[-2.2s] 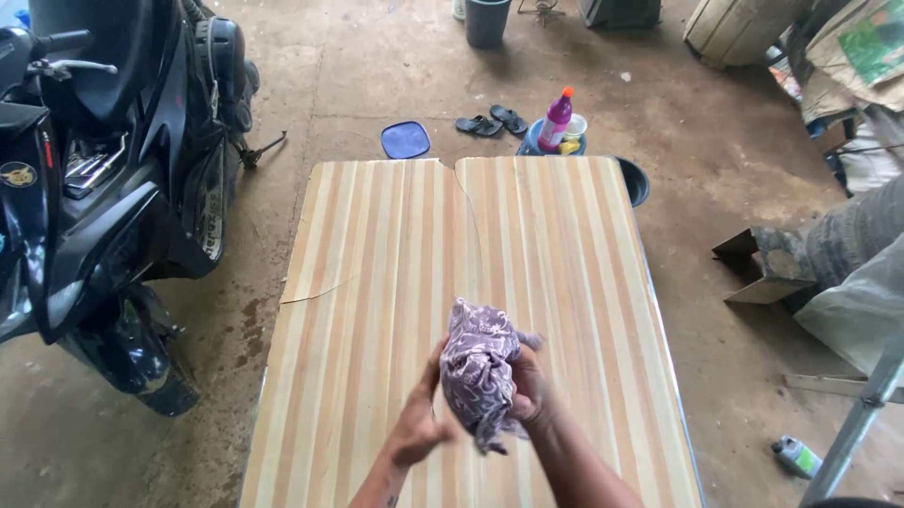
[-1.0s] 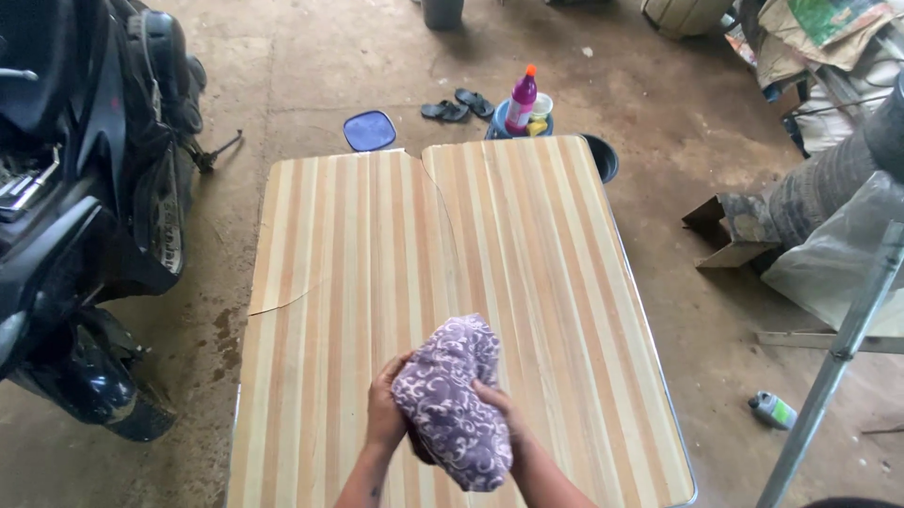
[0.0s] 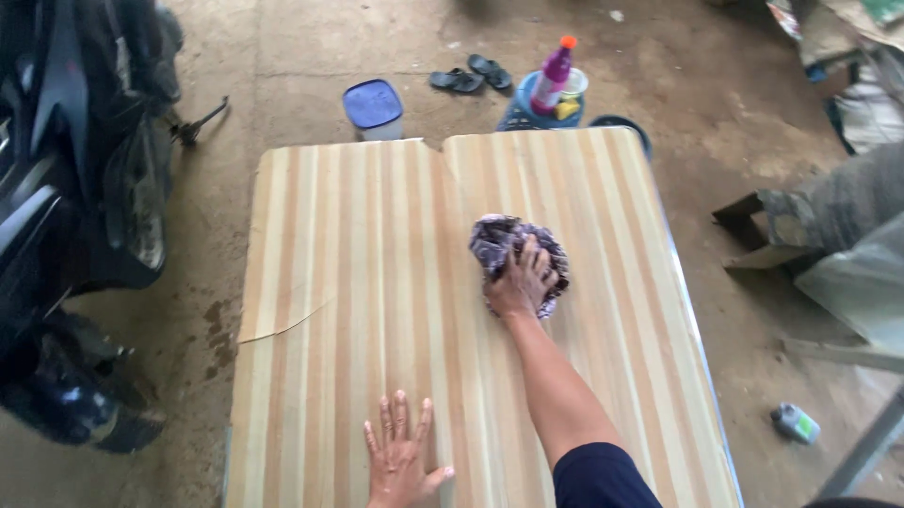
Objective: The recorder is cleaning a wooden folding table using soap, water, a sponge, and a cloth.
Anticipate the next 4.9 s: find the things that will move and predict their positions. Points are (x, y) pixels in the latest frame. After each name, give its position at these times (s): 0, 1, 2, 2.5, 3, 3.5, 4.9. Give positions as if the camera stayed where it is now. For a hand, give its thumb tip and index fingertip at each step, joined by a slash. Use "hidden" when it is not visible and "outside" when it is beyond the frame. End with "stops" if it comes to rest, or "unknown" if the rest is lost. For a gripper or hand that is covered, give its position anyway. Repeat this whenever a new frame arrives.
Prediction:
purple patterned cloth: (518, 260) (300, 273) (610, 198) (387, 208) (359, 223) (654, 194) (268, 292)
left hand: (452, 475)/(423, 401) (448, 504)/(426, 439) (484, 390)/(455, 338) (473, 399)/(456, 341) (482, 380)/(457, 328) (486, 394)/(458, 342) unknown
right hand: (492, 273)/(513, 240) (305, 282)/(300, 252) (574, 191)/(609, 178) (375, 215)/(374, 188) (372, 206)/(356, 202) (635, 190)/(680, 184) (275, 308)/(255, 283)

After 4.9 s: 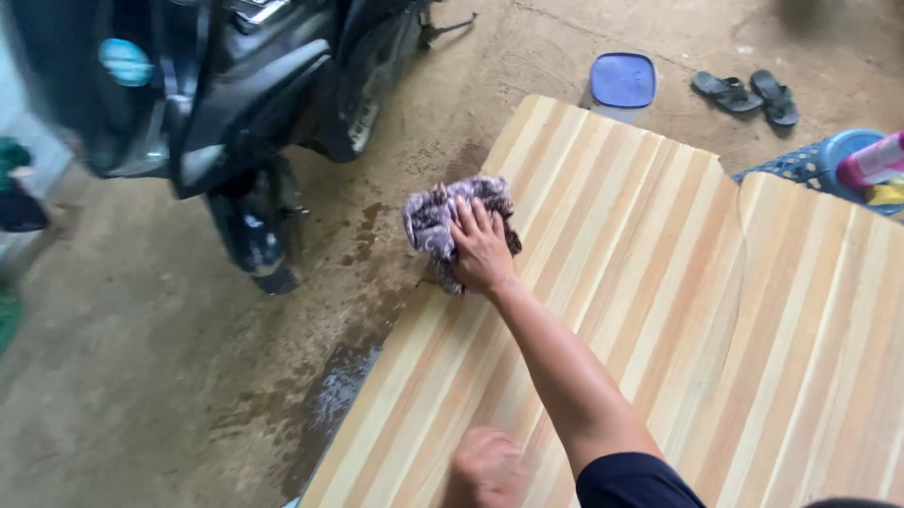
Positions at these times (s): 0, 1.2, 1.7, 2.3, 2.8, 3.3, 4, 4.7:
purple patterned cloth: (458, 227) (661, 466) (760, 405) (877, 415) outside outside outside (287, 499)
right hand: (455, 246)/(451, 212) (664, 449)/(663, 421) (757, 436)/(766, 407) (861, 418)/(892, 385) outside outside outside outside/(298, 493)

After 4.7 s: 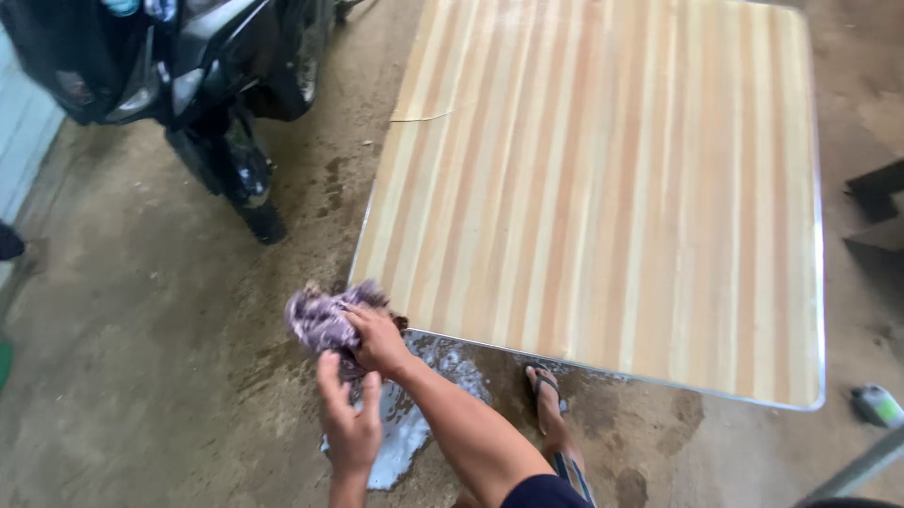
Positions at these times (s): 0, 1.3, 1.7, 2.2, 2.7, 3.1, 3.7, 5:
purple patterned cloth: (339, 322) (668, 238) (550, 214) (374, 259) (622, 270) (764, 264) (529, 169) (770, 218)
left hand: (373, 376)/(329, 352) (455, 315)/(428, 293) (433, 324)/(404, 304) (398, 361)/(368, 346) (469, 331)/(456, 312) (537, 322)/(517, 293) (555, 349)/(533, 299) (537, 354)/(521, 309)
right hand: (362, 344)/(346, 314) (634, 238)/(682, 218) (524, 223)/(556, 194) (387, 284)/(371, 247) (627, 276)/(620, 257) (745, 264)/(795, 244) (523, 184)/(531, 148) (754, 206)/(793, 196)

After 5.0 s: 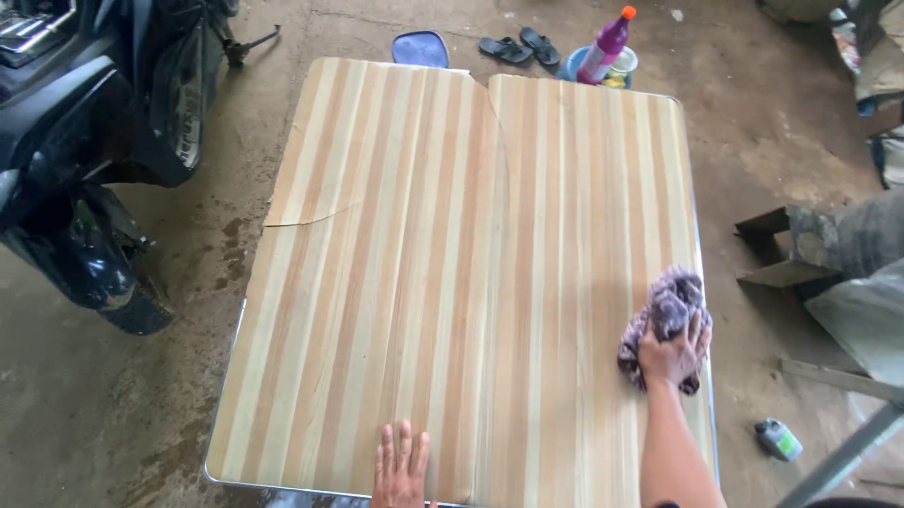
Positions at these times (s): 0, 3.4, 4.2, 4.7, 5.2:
purple patterned cloth: (668, 326) (844, 370) outside (869, 313) outside
left hand: (437, 490)/(420, 434) (653, 454)/(658, 455) (804, 451)/(798, 422) (823, 436)/(817, 409) outside/(902, 423)
right hand: (653, 313)/(688, 303) (859, 327)/(860, 328) outside (894, 354)/(871, 345) outside

